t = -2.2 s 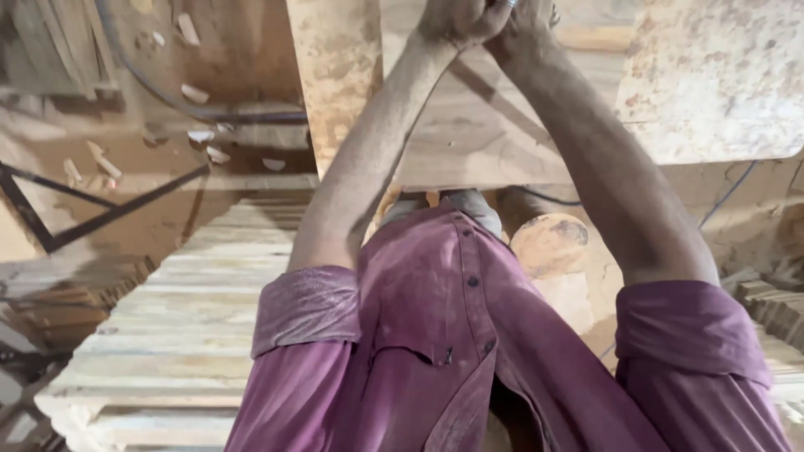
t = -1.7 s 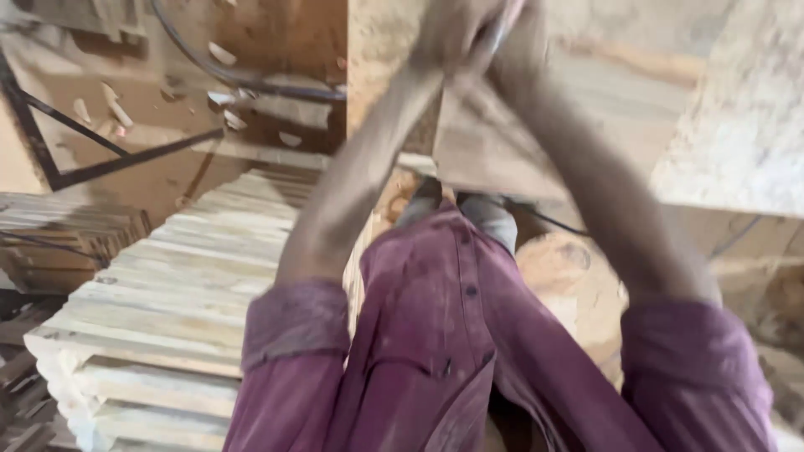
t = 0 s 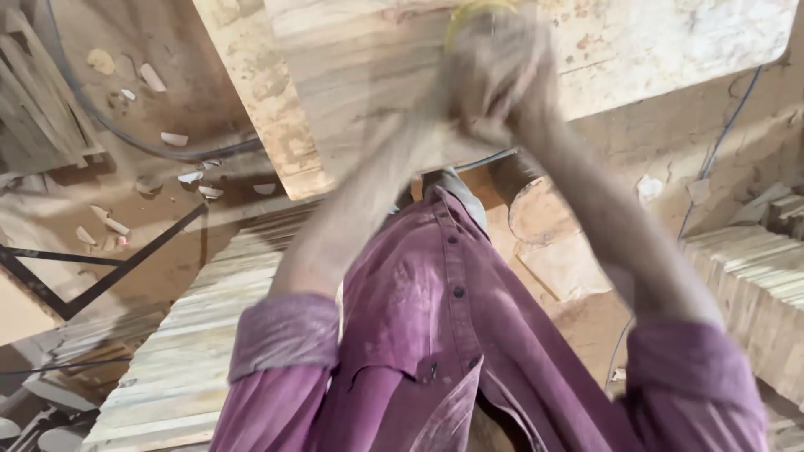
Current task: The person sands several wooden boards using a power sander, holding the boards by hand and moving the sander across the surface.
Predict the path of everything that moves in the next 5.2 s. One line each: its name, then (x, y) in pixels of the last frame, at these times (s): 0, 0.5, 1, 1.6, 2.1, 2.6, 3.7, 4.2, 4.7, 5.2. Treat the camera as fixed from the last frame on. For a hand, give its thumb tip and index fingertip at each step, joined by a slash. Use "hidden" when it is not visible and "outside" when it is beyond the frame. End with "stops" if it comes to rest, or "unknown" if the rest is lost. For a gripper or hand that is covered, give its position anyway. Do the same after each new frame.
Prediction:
black and yellow orbital sander: (487, 48) (517, 70) (476, 56) (426, 148) (377, 155) (375, 171) hidden (579, 20) (520, 164) (383, 113)
wide wooden board: (408, 69) (408, 69) (408, 69) (408, 69) (408, 69) (408, 69) (449, 102) (451, 79) (453, 66) (445, 61)
left hand: (512, 107)/(531, 82) (549, 106)/(572, 81) (496, 108)/(514, 82) (431, 150)/(443, 124) (380, 179)/(392, 152) (398, 211)/(406, 183) (451, 137)/(406, 94) (463, 128)/(414, 83) (433, 121)/(409, 84) (238, 209)/(219, 194)

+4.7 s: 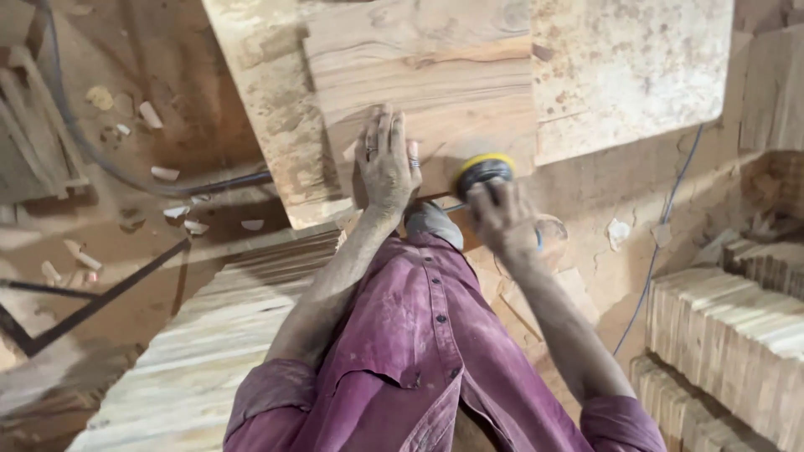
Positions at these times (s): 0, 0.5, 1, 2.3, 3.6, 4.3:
black and yellow orbital sander: (485, 180) (329, 167) (273, 90) outside (410, 171) (270, 131)
small white glue bottle: hidden hidden hidden outside (371, 147) (286, 156)
left hand: (412, 140)/(392, 109) (236, 201)/(220, 187) (228, 161)/(218, 150) outside (377, 159)/(370, 154) (297, 163)/(287, 159)
right hand: (472, 201)/(474, 189) (332, 151)/(327, 136) (358, 69)/(362, 60) (470, 122)/(520, 75) (447, 117)/(465, 96) (328, 96)/(328, 91)

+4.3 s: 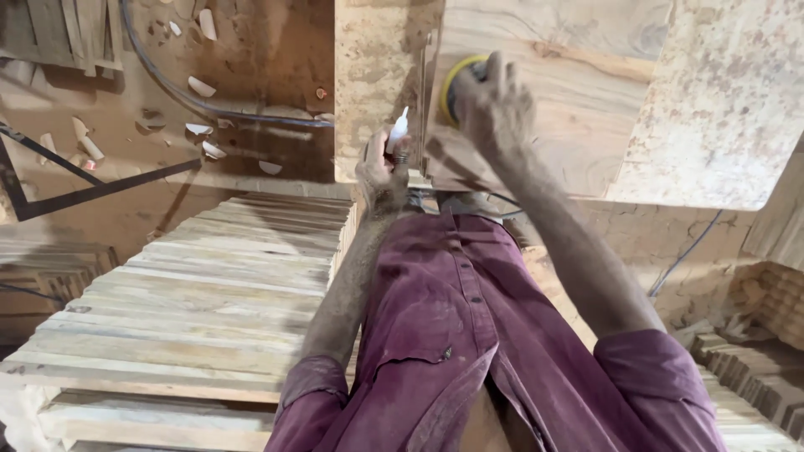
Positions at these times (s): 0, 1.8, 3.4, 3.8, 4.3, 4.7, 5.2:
black and yellow orbital sander: (469, 90) outside outside outside (749, 58) outside (763, 6)
wide wooden board: (540, 94) (540, 94) (489, 90) (515, 24) (554, 5) outside (534, 11)
small white glue bottle: (398, 129) outside stops
left hand: (408, 138)/(396, 132) (327, 62)/(331, 68) (387, 153)/(391, 154) outside outside outside outside
right hand: (461, 88)/(464, 82) (597, 116)/(596, 110) (568, 137)/(558, 146) (581, 30)/outside (635, 144)/(699, 143) (703, 200)/(762, 218) (600, 132)/(667, 99)

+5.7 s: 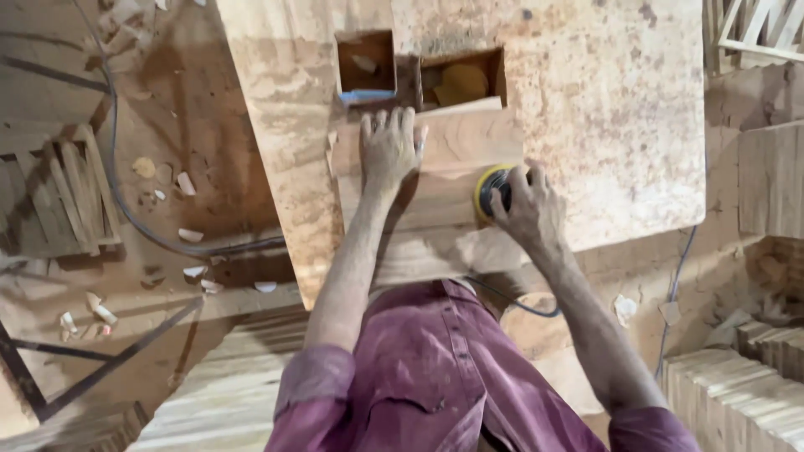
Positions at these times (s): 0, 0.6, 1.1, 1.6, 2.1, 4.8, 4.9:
black and yellow orbital sander: (500, 195) (440, 96) (350, 144) (285, 205) (354, 177) hidden hidden
wide wooden board: (433, 195) (466, 307) stops
left hand: (424, 129)/(409, 114) (479, 114)/(487, 99) (433, 142)/(432, 142) (371, 175)/(378, 180) (429, 147)/(424, 153) unknown
right hand: (495, 191)/(511, 172) (455, 140)/(455, 124) (380, 148)/(370, 137) (332, 201)/(329, 179) (379, 160)/(387, 134) unknown

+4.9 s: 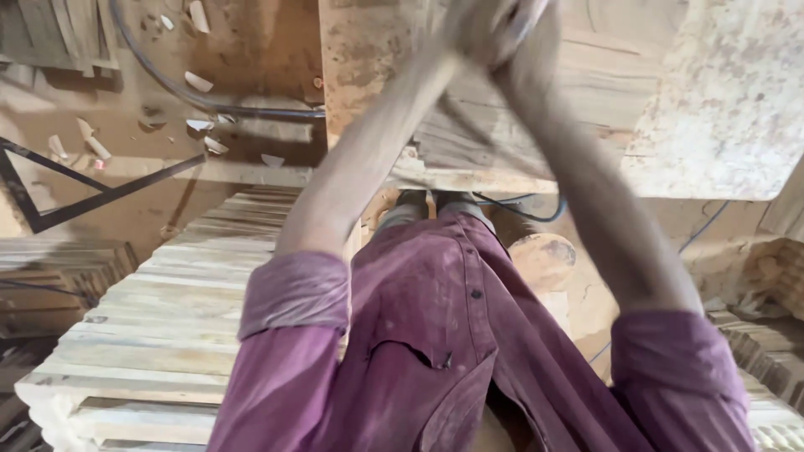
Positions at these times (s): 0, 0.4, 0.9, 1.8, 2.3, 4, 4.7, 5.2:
black and yellow orbital sander: hidden hidden (426, 118) (534, 86) hidden hidden (456, 147) (488, 85)
right hand: (482, 30)/(497, 18) (460, 34)/(466, 18) (409, 130)/(407, 112) (509, 107)/(517, 97) (565, 77)/(575, 75) (478, 94)/(487, 82) (436, 168)/(440, 145) (486, 92)/(489, 69)

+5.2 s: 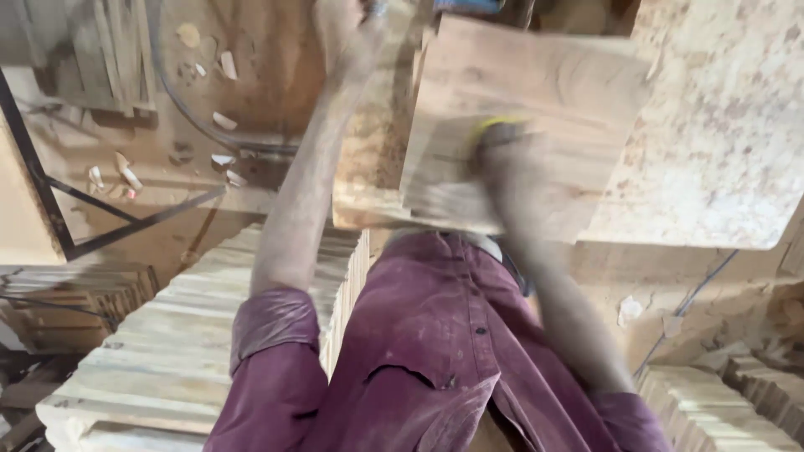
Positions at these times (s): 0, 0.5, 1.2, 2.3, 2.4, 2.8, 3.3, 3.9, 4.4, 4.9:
black and yellow orbital sander: (500, 148) (562, 95) (567, 169) (560, 346) (561, 349) (561, 346) (567, 349) (570, 271) (570, 221) (519, 186)
small white glue bottle: hidden (440, 12) (452, 1) (519, 243) (517, 247) (499, 240) (484, 224) (470, 216) (451, 213) (452, 210)
left hand: (380, 4)/(372, 14) (439, 18)/(430, 23) (442, 17)/(459, 12) (519, 251)/(520, 238) (519, 252)/(520, 240) (504, 246)/(501, 236) (494, 231)/(487, 221) (473, 220)/(466, 211) (455, 215)/(446, 200) (459, 213)/(449, 199)
right hand: (498, 155)/(501, 134) (558, 91)/(570, 89) (556, 168)/(567, 168) (534, 343)/(583, 350) (537, 346)/(586, 355) (539, 344)/(588, 353) (545, 346)/(593, 357) (560, 274)/(577, 273) (570, 218)/(578, 223) (516, 182)/(525, 188)

